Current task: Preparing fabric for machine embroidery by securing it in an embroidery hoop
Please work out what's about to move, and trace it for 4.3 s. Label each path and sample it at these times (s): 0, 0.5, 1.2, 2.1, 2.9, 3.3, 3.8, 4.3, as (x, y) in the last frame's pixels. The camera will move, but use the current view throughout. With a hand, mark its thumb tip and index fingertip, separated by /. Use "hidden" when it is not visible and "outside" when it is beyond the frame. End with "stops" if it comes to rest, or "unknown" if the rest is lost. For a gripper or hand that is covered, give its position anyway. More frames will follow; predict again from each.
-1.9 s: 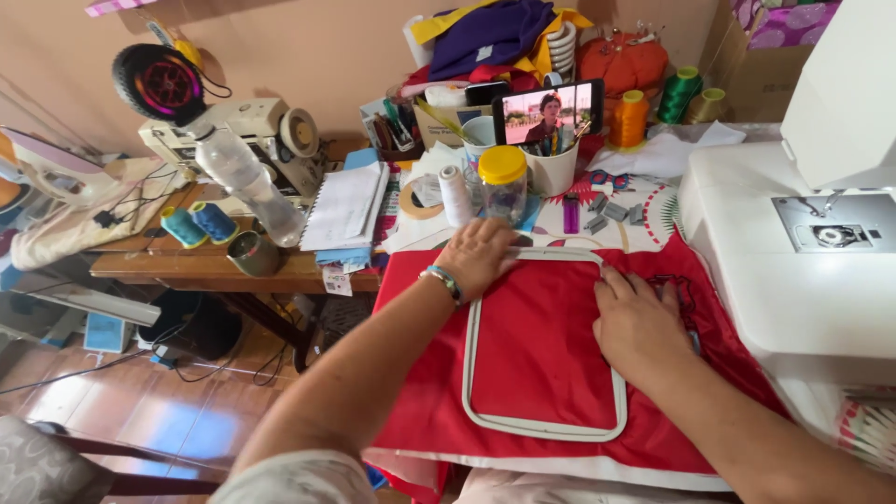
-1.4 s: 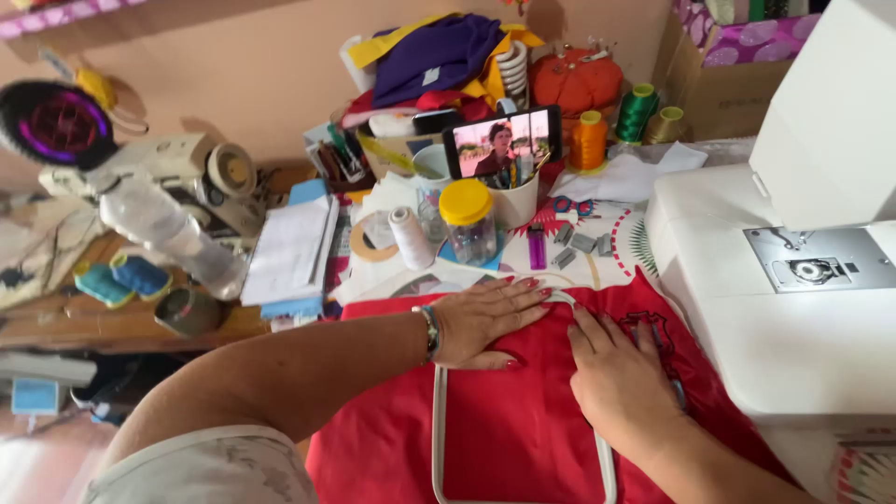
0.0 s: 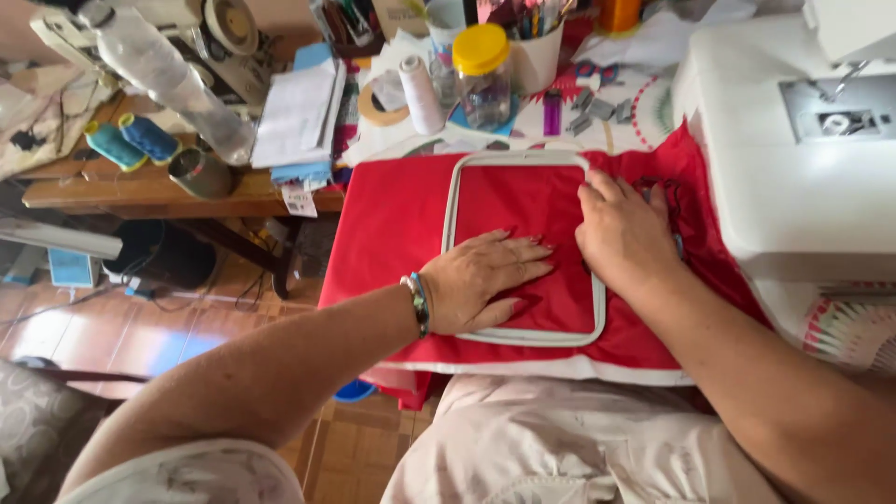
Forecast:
white embroidery hoop: (524, 249) (526, 253) (529, 260) (510, 284) stops
red fabric with embroidered crests: (539, 263) (543, 263) (547, 268) (541, 277) (543, 286) (538, 283) (531, 280) (515, 280)
left hand: (522, 306)/(550, 266) (523, 297)/(557, 261) (533, 202)/(564, 170) (499, 211)/(527, 175) (501, 272)/(504, 208) (449, 241)/(439, 196) (386, 231)/(361, 195) (406, 246)/(406, 250)
right hand: (585, 219)/(584, 195) (587, 235)/(584, 198) (590, 238)/(588, 193) (557, 245)/(544, 205) (559, 243)/(547, 209) (556, 242)/(546, 204) (561, 245)/(547, 209) (572, 253)/(555, 213)

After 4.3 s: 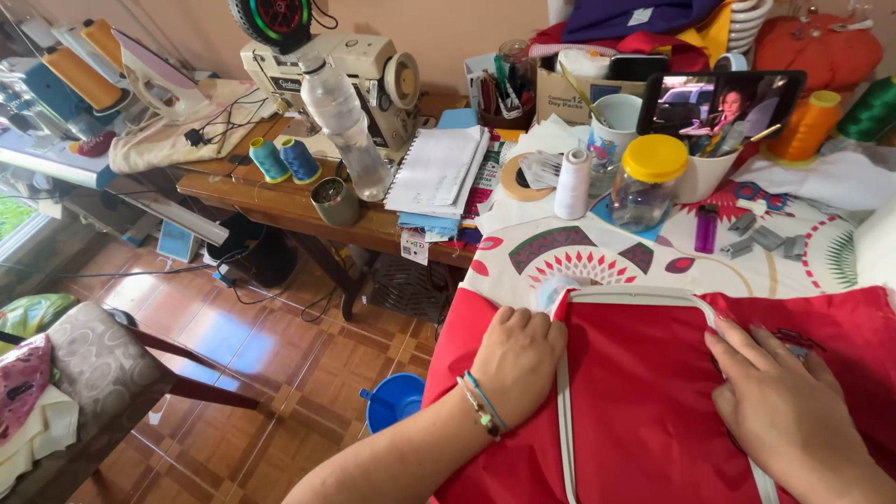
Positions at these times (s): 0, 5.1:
red fabric with embroidered crests: (665, 406) (646, 387)
left hand: (552, 338)/(550, 341) (552, 430)/(482, 430)
right hand: (730, 388)/(713, 337) (595, 213)/(600, 222)

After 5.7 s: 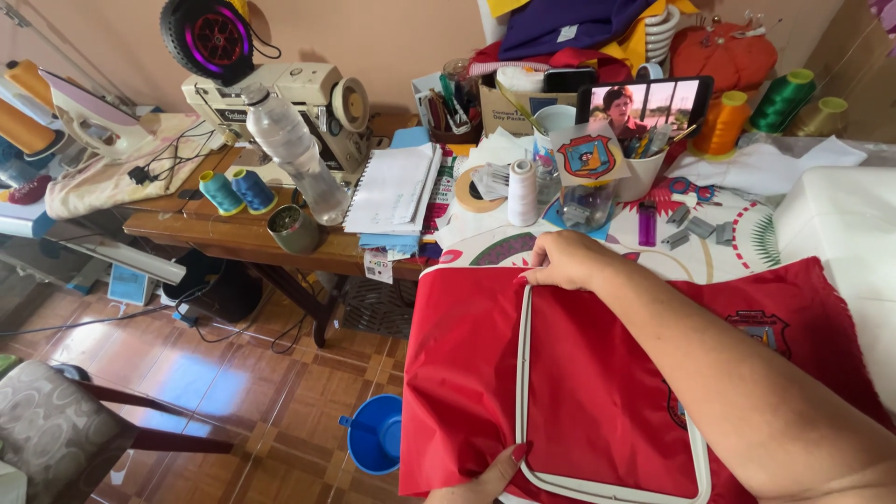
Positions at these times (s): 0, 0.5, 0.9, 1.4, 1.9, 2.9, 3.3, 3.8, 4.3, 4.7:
white embroidery hoop: (610, 395) (606, 389) (611, 378) (608, 367) (611, 352) (605, 348) (605, 352) (607, 360) stops
red fabric with embroidered crests: (616, 389) (615, 381) (616, 373) (624, 382) (625, 365) (621, 364) (631, 368) stops
left hand: (530, 447)/(443, 449) (529, 433)/(449, 429) (532, 435)/(441, 411) outside (545, 298)/(544, 261) (537, 289)/(538, 251) (540, 288)/(538, 251) outside (531, 460)/(539, 475) (513, 459)/(538, 473)
right hand: (524, 280)/(537, 271) (523, 265)/(532, 272) (527, 263)/(543, 269) (559, 259)/(551, 247) (683, 325)/(679, 289) (681, 333)/(683, 300) (652, 387)/(647, 345) (632, 421)/(631, 355) stops

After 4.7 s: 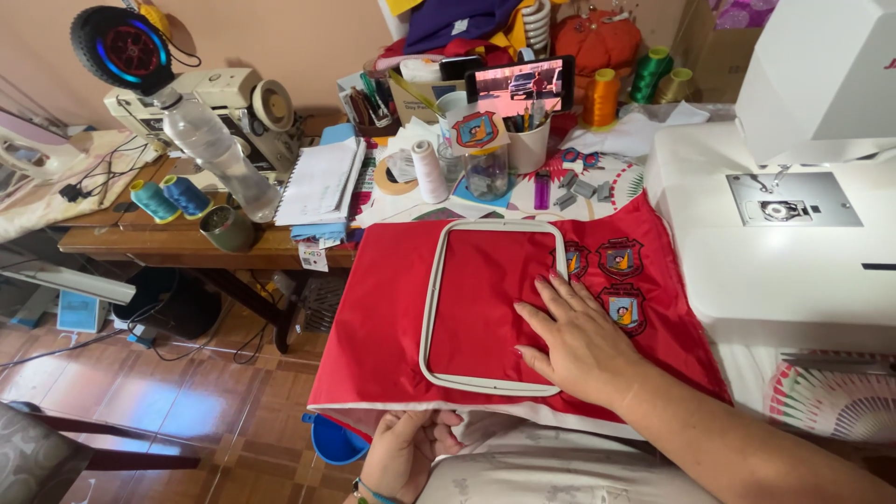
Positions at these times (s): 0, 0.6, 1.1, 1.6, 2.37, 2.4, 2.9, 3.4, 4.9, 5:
left hand: (424, 402)/(448, 413) (438, 475)/(457, 453) (446, 286)/(439, 240) (441, 283)/(436, 239) (442, 278)/(441, 235) (442, 279)/(441, 235) (447, 282)/(443, 235) (450, 251)/(447, 241) (513, 338)/(509, 281) (487, 299)/(470, 255)
right hand: (520, 350)/(518, 302) (522, 350)/(520, 304) (568, 328)/(561, 294) (564, 345)/(564, 296) (565, 343)/(557, 289) (565, 343)/(555, 290) (565, 339)/(562, 298) (569, 343)/(564, 299) (566, 340)/(565, 299) (563, 339)/(566, 296)

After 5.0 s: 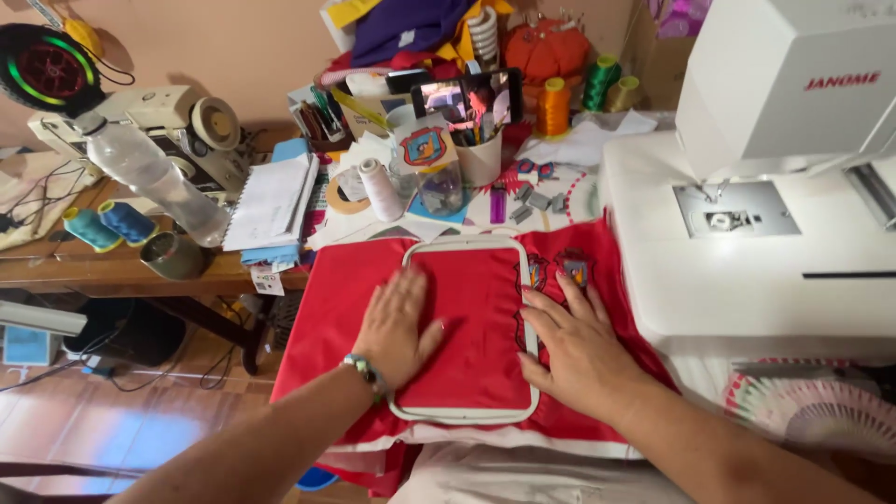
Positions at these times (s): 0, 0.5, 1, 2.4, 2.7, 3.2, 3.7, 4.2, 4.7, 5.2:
red fabric with embroidered crests: (473, 339) (480, 335) (486, 335) (417, 343) (418, 339) (416, 340) (420, 339) (489, 325) (479, 328) (474, 332)
left hand: (443, 320)/(425, 273) (446, 294)/(404, 252) (444, 297)/(404, 250) (434, 298)/(401, 257) (426, 303)/(399, 254) (432, 300)/(398, 256) (440, 297)/(398, 256) (439, 295)/(395, 254) (436, 299)/(394, 255) (433, 302)/(392, 255)
right hand: (521, 358)/(523, 313) (520, 398)/(517, 349) (653, 379)/(661, 365) (428, 284)/(455, 299) (425, 302)/(454, 311) (431, 285)/(455, 302) (438, 266)/(452, 288) (589, 241)/(615, 264) (499, 302)/(492, 258) (511, 198)/(537, 174)

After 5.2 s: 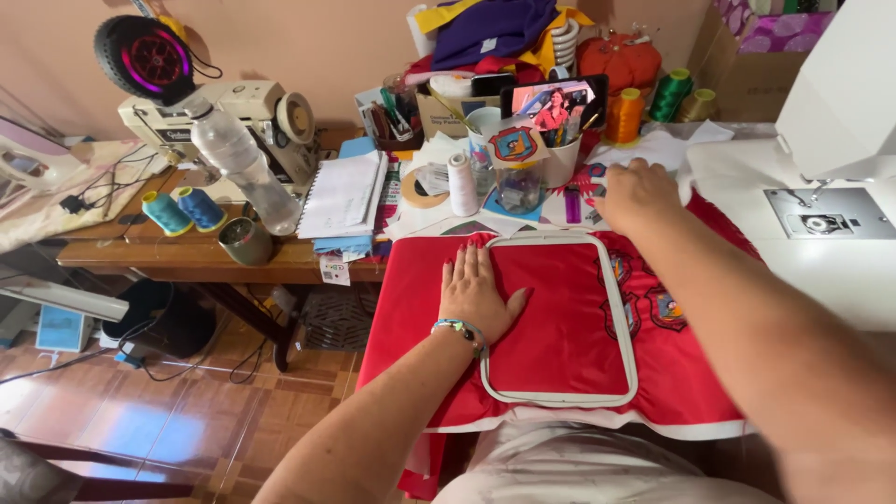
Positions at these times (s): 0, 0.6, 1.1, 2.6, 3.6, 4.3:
bunch of gray hoop clips: (608, 204) (605, 204) (609, 197) (576, 301) stops
left hand: (528, 293)/(482, 248) (530, 291)/(486, 245) (528, 291)/(483, 246) (505, 245)/(514, 237) (501, 242)/(505, 230) (524, 256)/(507, 228)
right hand: (593, 200)/(617, 179) (586, 208)/(594, 188) (588, 201)/(602, 181) (530, 227)/(529, 216) (540, 228)/(529, 212) (536, 246)/(538, 224)

